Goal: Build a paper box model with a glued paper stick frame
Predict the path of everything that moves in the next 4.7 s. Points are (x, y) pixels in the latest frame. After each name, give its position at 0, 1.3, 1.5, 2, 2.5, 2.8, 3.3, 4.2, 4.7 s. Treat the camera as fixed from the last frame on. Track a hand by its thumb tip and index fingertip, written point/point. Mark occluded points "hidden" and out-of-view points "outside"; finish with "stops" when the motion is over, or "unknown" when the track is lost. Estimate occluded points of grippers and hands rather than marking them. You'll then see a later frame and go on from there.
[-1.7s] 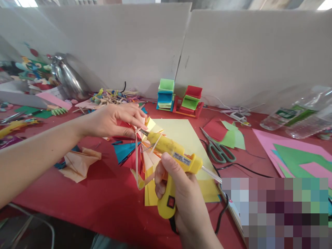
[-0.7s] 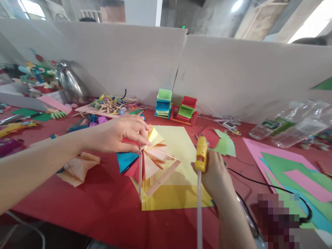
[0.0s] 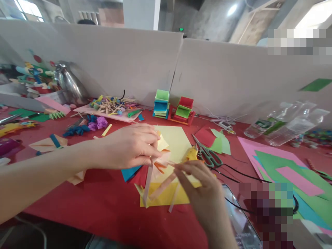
multicolored paper box model with stick frame: (149, 166) (160, 173) (159, 173) (159, 172) (160, 175) (161, 176) (160, 178) stops
left hand: (156, 160)/(160, 161) (165, 173)/(168, 174) (166, 173)/(170, 174) (166, 172)/(166, 173) (172, 176)/(165, 175) (172, 177)/(165, 176) (171, 178)/(165, 176) (171, 180)/(168, 178) (169, 182)/(163, 181)
right hand: (179, 169)/(175, 168) (163, 178)/(164, 178) (162, 180)/(162, 177) (165, 181)/(165, 180) (166, 184)/(165, 183) (166, 187)/(166, 182) (168, 192)/(167, 186) (171, 201)/(177, 198) (172, 205)/(179, 197)

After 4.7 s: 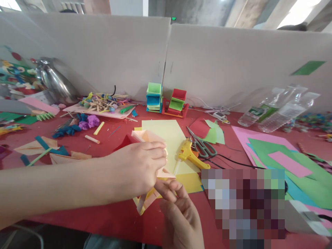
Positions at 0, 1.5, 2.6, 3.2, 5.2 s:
multicolored paper box model with stick frame: (148, 170) (141, 170) (140, 164) (149, 137) (156, 141)
left hand: (159, 174)/(153, 174) (154, 163)/(151, 161) (119, 140)/(125, 141) (119, 125)/(123, 130) (138, 130)/(142, 138)
right hand: (162, 197)/(170, 188) (156, 185)/(161, 174) (164, 170)/(171, 166) (168, 133)/(174, 130) (172, 134)/(179, 131)

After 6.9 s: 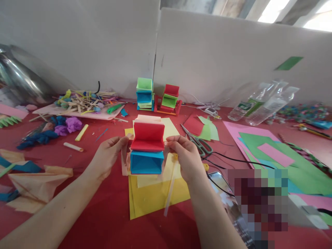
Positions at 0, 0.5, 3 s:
multicolored paper box model with stick frame: (147, 147) (147, 148) (137, 148)
left hand: (130, 138)/(130, 145) (131, 139)/(132, 144) (126, 136)/(127, 138)

